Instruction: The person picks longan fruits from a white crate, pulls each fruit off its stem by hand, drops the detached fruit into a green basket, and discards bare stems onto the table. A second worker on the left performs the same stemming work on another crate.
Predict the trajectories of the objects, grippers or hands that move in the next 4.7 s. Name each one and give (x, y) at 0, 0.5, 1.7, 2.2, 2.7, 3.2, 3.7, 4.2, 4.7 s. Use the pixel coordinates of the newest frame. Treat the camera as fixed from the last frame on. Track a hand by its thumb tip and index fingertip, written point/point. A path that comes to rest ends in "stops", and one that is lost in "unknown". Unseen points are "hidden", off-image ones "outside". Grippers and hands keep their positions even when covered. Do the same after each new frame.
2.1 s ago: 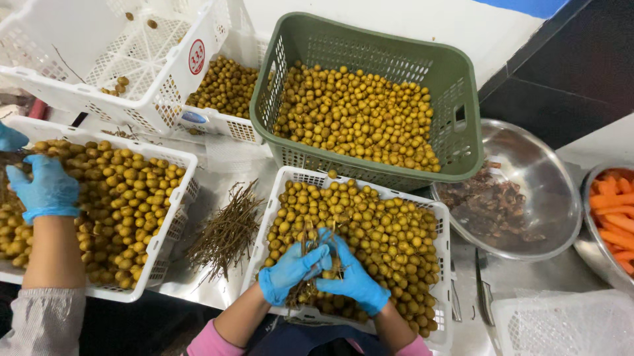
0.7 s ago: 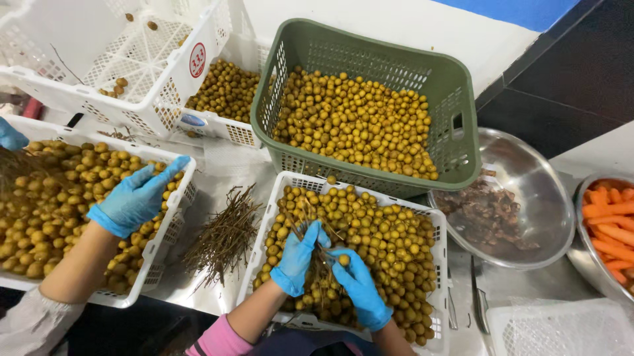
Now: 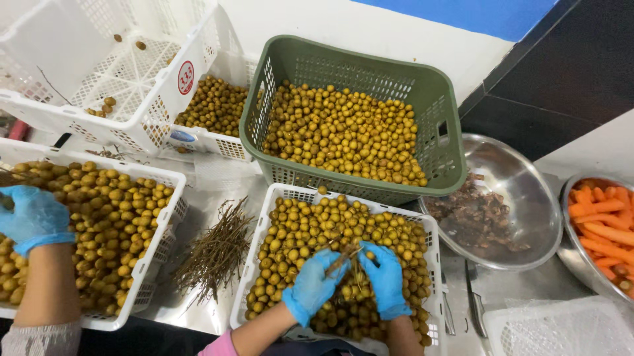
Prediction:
thick bunch of longan stems: (350, 263) (318, 256) (328, 287) (308, 251) (260, 258) hidden hidden hidden hidden
left hand: (342, 263)/(341, 254) (322, 237)/(325, 235) (323, 274)/(331, 266) (307, 242)/(311, 238) (256, 233)/(264, 235) (247, 229)/(209, 206) (318, 302)/(319, 276) (303, 296)/(306, 295) (326, 282)/(325, 280)
right hand: (357, 258)/(362, 245) (354, 260)/(345, 243) (331, 252)/(327, 247) (337, 265)/(329, 258) (335, 276)/(334, 263) (346, 282)/(347, 272) (328, 299)/(331, 296) (313, 328)/(316, 304) (340, 277)/(341, 272)

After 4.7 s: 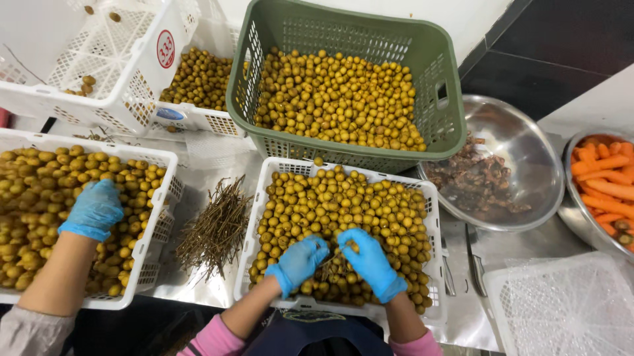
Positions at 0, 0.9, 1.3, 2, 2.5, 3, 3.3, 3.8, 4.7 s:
small bunch of longan stems: (332, 263) (318, 262) (310, 262) hidden hidden hidden hidden (313, 278) (309, 273)
left hand: (328, 254)/(327, 252) (321, 234)/(317, 253) (316, 225)/(319, 238) (316, 263)/(317, 270) (330, 248)/(336, 250) (293, 247)/(300, 248) (315, 263)/(317, 256) (323, 281)/(326, 278) (318, 271)/(320, 269)
right hand: (341, 248)/(342, 243) (332, 261)/(345, 251) (310, 280)/(316, 275) (336, 259)/(342, 243) (324, 247)/(326, 244) (290, 241)/(288, 234) (318, 263)/(323, 261) (325, 275)/(332, 275) (322, 271)/(316, 270)

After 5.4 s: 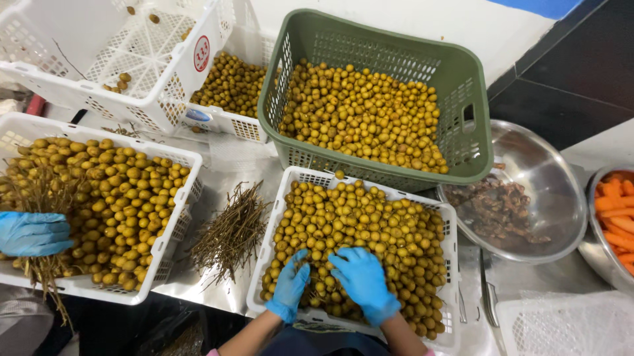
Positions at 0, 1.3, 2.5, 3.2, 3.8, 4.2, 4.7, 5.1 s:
small bunch of longan stems: (305, 277) (315, 270) (325, 274) (317, 275) stops
left hand: (310, 261)/(311, 252) (323, 263)/(328, 268) (332, 275)/(334, 269) (328, 269)/(334, 267) (324, 252)/(332, 249) (323, 251)/(330, 247) (325, 255)/(332, 248) (328, 265)/(334, 260)
right hand: (334, 273)/(332, 258) (327, 280)/(326, 271) (339, 276)/(339, 271) (347, 259)/(354, 241) (370, 224)/(372, 215) (356, 192)/(364, 185) (334, 277)/(331, 269) (331, 282)/(332, 275)

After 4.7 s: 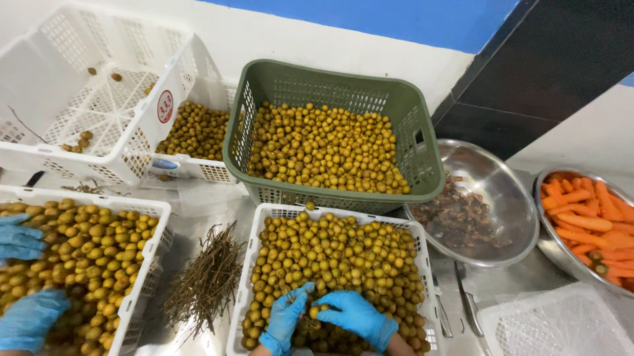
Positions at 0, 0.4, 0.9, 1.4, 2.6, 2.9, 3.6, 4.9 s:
small bunch of longan stems: (306, 309) (305, 314) (307, 306) (311, 305) (292, 235) (299, 260) (262, 328) hidden
left hand: (307, 289)/(314, 281) (311, 299)/(317, 293) (314, 304)/(313, 298) (315, 302)/(313, 299) (290, 219)/(297, 218) (280, 251)/(286, 253) (270, 316)/(274, 316) (249, 277)/(259, 267)
right hand: (318, 312)/(315, 303) (317, 317)/(318, 309) (319, 306)/(324, 292) (320, 306)/(322, 290) (319, 269)/(310, 269) (347, 252)/(335, 254) (302, 246)/(300, 232) (328, 322)/(337, 308)

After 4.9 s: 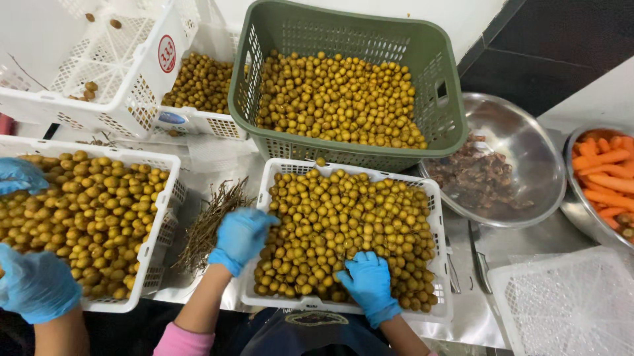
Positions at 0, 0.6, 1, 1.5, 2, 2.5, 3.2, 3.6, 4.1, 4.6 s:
small bunch of longan stems: hidden hidden hidden hidden hidden hidden (335, 268) (333, 262) (323, 265) (323, 231)
left hand: (261, 232)/(270, 223) (286, 267)/(285, 263) (310, 245)/(311, 247) (323, 248)/(324, 247) (323, 256)/(319, 257) (323, 244)/(320, 243) (339, 279)/(344, 257) (347, 274)/(342, 272) (331, 272)/(331, 274) (323, 219)/(327, 231)
right hand: (337, 276)/(347, 264) (339, 276)/(345, 274) (342, 258)/(342, 258) (320, 265)/(322, 252) (328, 255)/(322, 249) (325, 245)/(326, 235) (334, 272)/(339, 273) (345, 264)/(344, 258) (334, 286)/(330, 260) (343, 225)/(321, 216)

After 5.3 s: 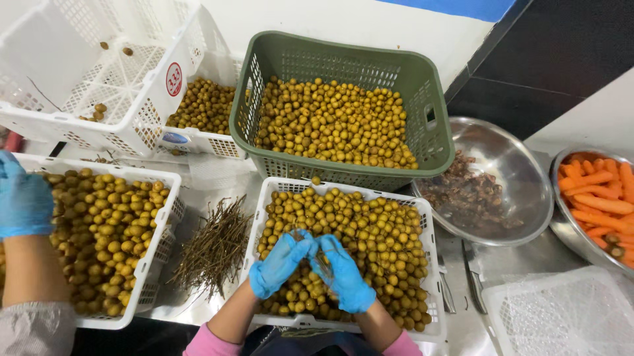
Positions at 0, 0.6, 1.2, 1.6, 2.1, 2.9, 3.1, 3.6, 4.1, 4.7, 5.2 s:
small bunch of longan stems: (316, 253) (300, 243) hidden hidden hidden hidden hidden hidden hidden hidden hidden
few thin longan twigs: hidden hidden hidden hidden hidden hidden hidden (315, 256) (328, 279) (309, 284) (249, 249)
left hand: (310, 243)/(311, 254) (285, 232)/(290, 242) (219, 251)/(208, 261) (240, 235)/(221, 209) (275, 259)/(278, 245) (339, 292)/(342, 286) (330, 254)/(334, 256) (320, 255)/(324, 247) (319, 274)/(324, 264) (308, 282)/(313, 269) (248, 243)/(243, 248)
right hand: (328, 243)/(318, 244) (317, 268)/(300, 268) (333, 223)/(337, 217) (350, 293)/(353, 289) (332, 291)/(330, 287) (332, 295)/(338, 286) (335, 271)/(333, 244) (333, 243)/(328, 241) (344, 232)/(341, 236) (313, 294)/(311, 294) (329, 295)/(326, 283)

